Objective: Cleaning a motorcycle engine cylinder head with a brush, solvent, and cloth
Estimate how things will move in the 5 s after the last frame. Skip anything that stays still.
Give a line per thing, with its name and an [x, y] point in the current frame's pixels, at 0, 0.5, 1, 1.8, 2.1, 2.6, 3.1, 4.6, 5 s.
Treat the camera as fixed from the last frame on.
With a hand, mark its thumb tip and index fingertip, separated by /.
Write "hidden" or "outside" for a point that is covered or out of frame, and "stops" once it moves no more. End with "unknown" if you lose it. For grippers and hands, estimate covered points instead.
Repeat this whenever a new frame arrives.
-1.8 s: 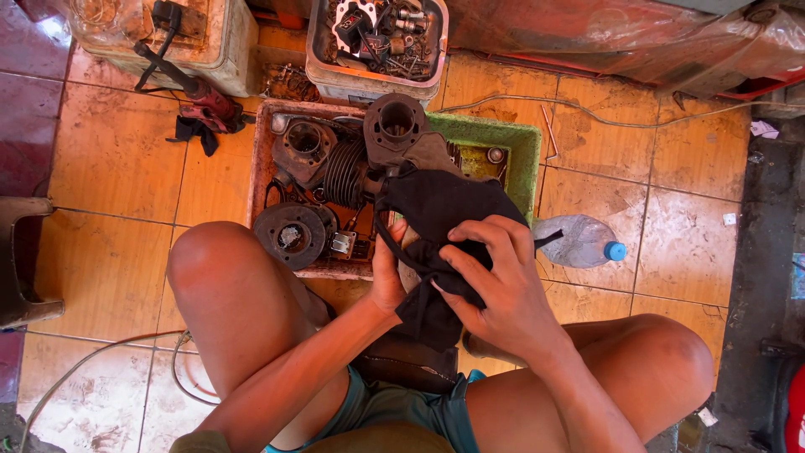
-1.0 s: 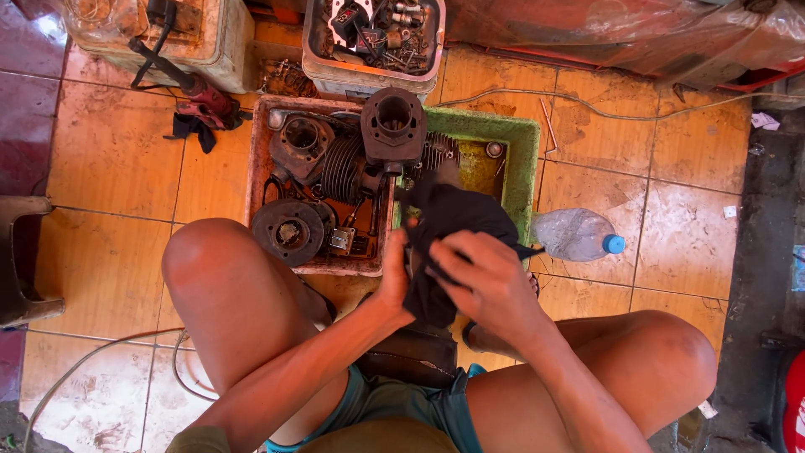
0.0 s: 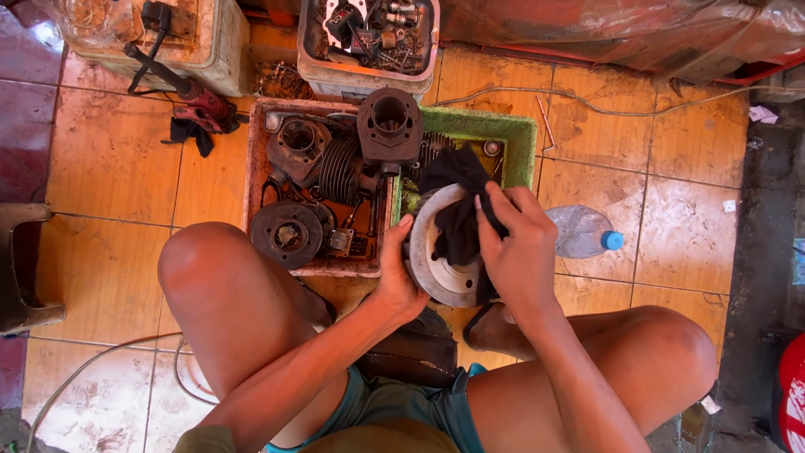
finned metal cylinder head: [444, 247] [426, 216] [423, 210] [428, 214] [422, 204] [438, 220] [428, 202] [413, 211] [399, 222]
black cleaning cloth: [463, 204] [469, 220] [475, 218] [476, 234] [478, 217] [505, 207] [484, 181] [445, 176] [412, 196]
left hand: [405, 217]/[441, 212] [370, 193]/[409, 189] [360, 192]/[401, 184] [356, 199]/[391, 190] [345, 187]/[386, 172] [363, 190]/[407, 178] [358, 186]/[395, 171] [362, 192]/[429, 194] [354, 202]/[385, 179]
right hand: [478, 203]/[483, 188] [448, 256]/[438, 239] [480, 262]/[465, 245] [431, 281]/[427, 269] [467, 251]/[458, 237] [513, 195]/[498, 185] [463, 217]/[497, 153] [422, 234]/[436, 227] [397, 267]/[406, 247]

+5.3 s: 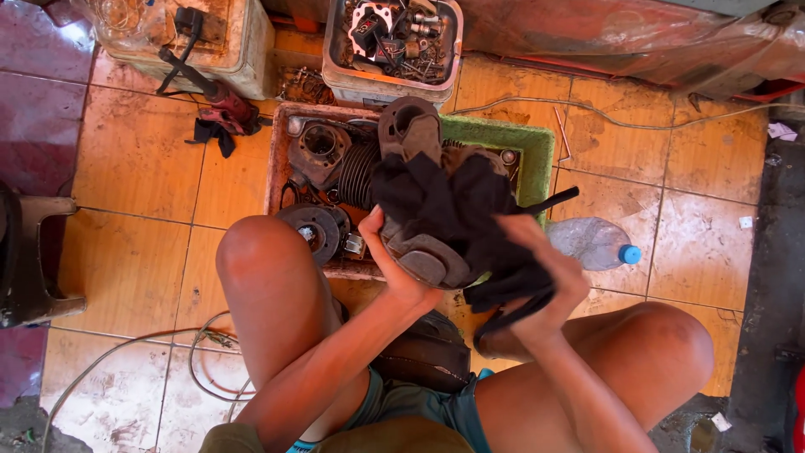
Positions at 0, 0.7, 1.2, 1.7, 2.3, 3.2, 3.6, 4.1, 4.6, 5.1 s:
finned metal cylinder head: [430, 233] [434, 231] [446, 239] [445, 238] [446, 244] [446, 242] [441, 237] [442, 241] [438, 236] [435, 233]
black cleaning cloth: [465, 220] [436, 210] [454, 225] [447, 228] [451, 217] [444, 218] [482, 239] [446, 234] [451, 223] [447, 221]
left hand: [368, 199]/[411, 202] [381, 194]/[419, 196] [416, 209]/[450, 216] [427, 208]/[458, 199] [416, 192]/[430, 194] [401, 206]/[437, 221] [411, 191]/[433, 204] [404, 196]/[427, 204] [399, 205]/[424, 210] [414, 206]/[431, 216]
right hand: [508, 297]/[513, 251] [434, 276]/[441, 250] [438, 288]/[445, 253] [425, 290]/[443, 247] [462, 265]/[448, 229] [445, 253]/[443, 235] [505, 275]/[497, 263] [437, 276]/[442, 248] [433, 261]/[461, 179] [441, 257]/[454, 175]

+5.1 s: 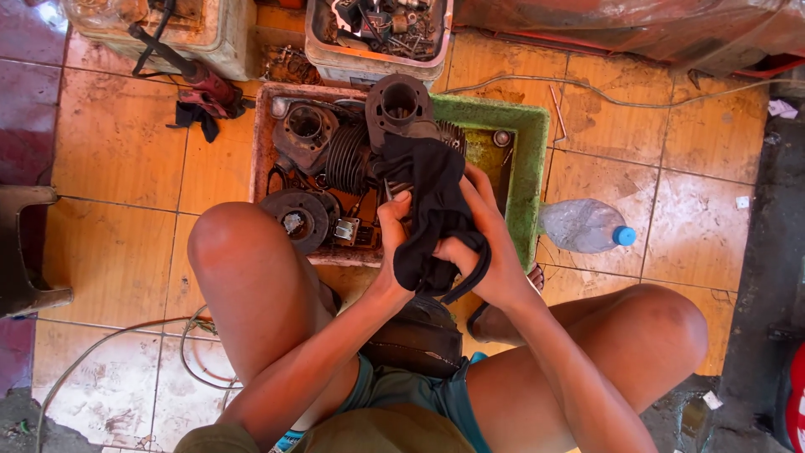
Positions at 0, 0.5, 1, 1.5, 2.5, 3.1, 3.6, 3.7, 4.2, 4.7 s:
finned metal cylinder head: [423, 220] [414, 221] [412, 221] [431, 208] [439, 208] [419, 202] [413, 202] [414, 203] [420, 214] [423, 218]
black cleaning cloth: [430, 208] [428, 210] [427, 210] [447, 192] [449, 202] [437, 196] [426, 196] [425, 194] [436, 200] [476, 178]
left hand: [401, 193]/[418, 203] [396, 181]/[411, 191] [381, 181]/[408, 179] [398, 152]/[427, 166] [426, 175]/[429, 173] [395, 154]/[414, 169] [388, 149]/[414, 167] [389, 151]/[413, 167] [393, 164]/[398, 193] [403, 173]/[391, 206]
right hand: [424, 245]/[437, 159] [437, 246]/[429, 173] [436, 245]/[426, 195] [445, 191]/[452, 173] [434, 227]/[452, 181] [431, 243]/[431, 178] [430, 246]/[418, 183] [426, 248]/[416, 189] [445, 213]/[437, 196] [486, 199]/[493, 189]

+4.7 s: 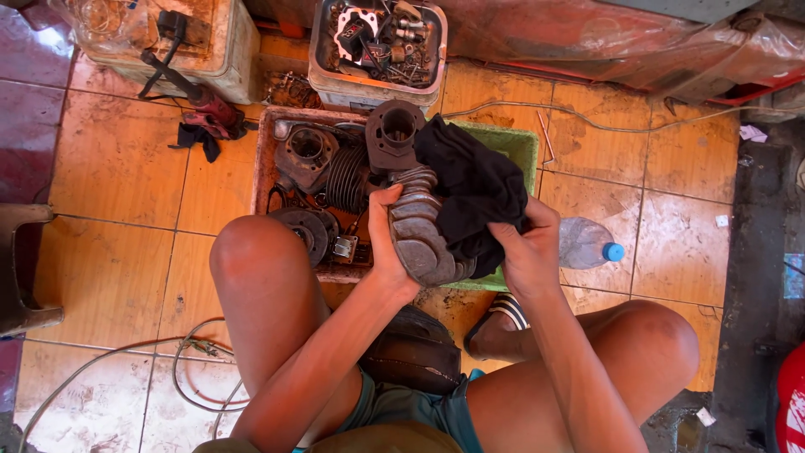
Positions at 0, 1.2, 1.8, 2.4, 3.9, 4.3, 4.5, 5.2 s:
finned metal cylinder head: [428, 228] [447, 258] [452, 266] [446, 263] [401, 212] [398, 209] [401, 210] [424, 233]
black cleaning cloth: [475, 191] [466, 224] [469, 231] [470, 235] [443, 196] [443, 197] [452, 200] [468, 220]
left hand: [409, 186]/[397, 217] [442, 201]/[459, 219] [451, 213]/[460, 215] [440, 204]/[457, 226] [336, 183]/[386, 200] [355, 184]/[392, 209] [365, 185]/[397, 215] [401, 205]/[424, 217]
right hand: [485, 211]/[492, 201] [452, 247]/[464, 215] [457, 255]/[463, 217] [464, 256]/[463, 206] [443, 233]/[468, 211] [440, 240]/[461, 217] [458, 226]/[476, 211] [450, 265]/[464, 195]

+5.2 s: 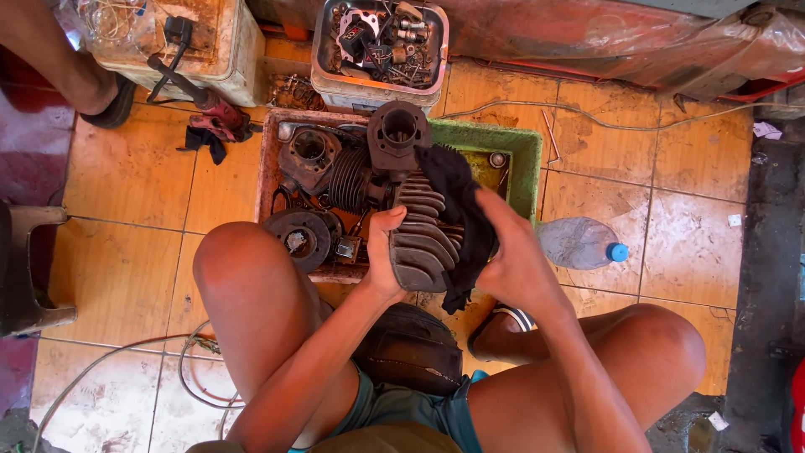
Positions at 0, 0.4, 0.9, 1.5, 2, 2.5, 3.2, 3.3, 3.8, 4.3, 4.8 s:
finned metal cylinder head: [423, 234] [422, 244] [417, 242] [412, 246] [419, 247] [428, 225] [436, 225] [438, 227] [462, 237] [460, 243] [438, 235]
black cleaning cloth: [465, 220] [461, 222] [459, 231] [448, 231] [453, 234] [470, 222] [485, 210] [489, 211] [484, 213] [487, 224] [472, 209]
left hand: [400, 206]/[423, 217] [400, 207]/[420, 221] [403, 196]/[402, 222] [403, 196]/[397, 224] [411, 198]/[406, 223] [410, 189]/[432, 205] [418, 222]/[440, 238] [428, 230]/[449, 219] [465, 266]/[446, 175] [455, 265]/[453, 184] [417, 247]/[435, 226]
right hand: [448, 265]/[461, 195] [448, 268]/[448, 214] [447, 270]/[442, 215] [461, 269]/[437, 211] [473, 271]/[439, 211] [440, 247]/[454, 197] [474, 222]/[483, 180] [475, 227]/[485, 179] [471, 230]/[489, 180] [474, 247]/[481, 191] [472, 247]/[482, 174]

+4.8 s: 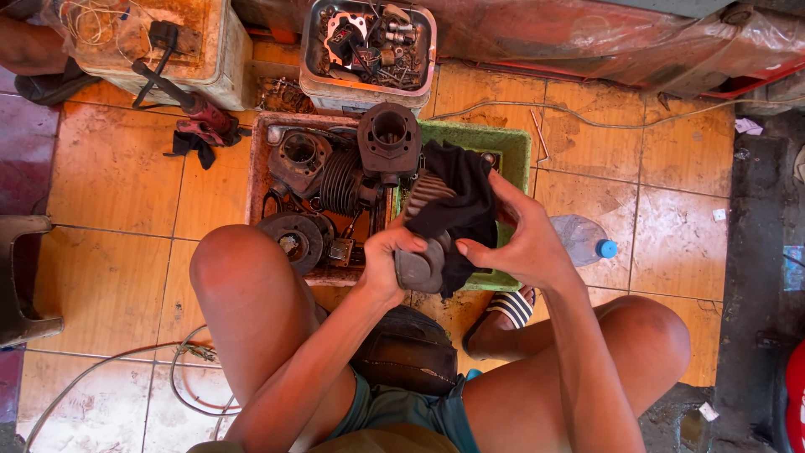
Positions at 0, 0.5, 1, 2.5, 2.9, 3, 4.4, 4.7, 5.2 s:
finned metal cylinder head: [430, 234] [411, 212] [409, 194] [393, 182] [383, 181] [382, 180] [414, 204] [430, 212] [422, 208]
black cleaning cloth: [463, 208] [452, 186] [541, 185] [552, 196] [478, 205] [461, 202] [471, 205] [473, 217] [486, 214]
left hand: [410, 246]/[426, 226] [382, 228]/[387, 217] [369, 218]/[368, 219] [343, 206]/[353, 201] [338, 205]/[346, 210] [337, 205]/[343, 212] [403, 243]/[413, 242] [417, 240]/[430, 244] [389, 230]/[389, 235]
right hand: [464, 246]/[472, 172] [450, 240]/[475, 151] [560, 248]/[596, 186] [561, 202]/[549, 237] [470, 221]/[464, 225] [443, 231]/[443, 223] [451, 217]/[449, 223] [449, 222]/[465, 243] [502, 238]/[477, 199]

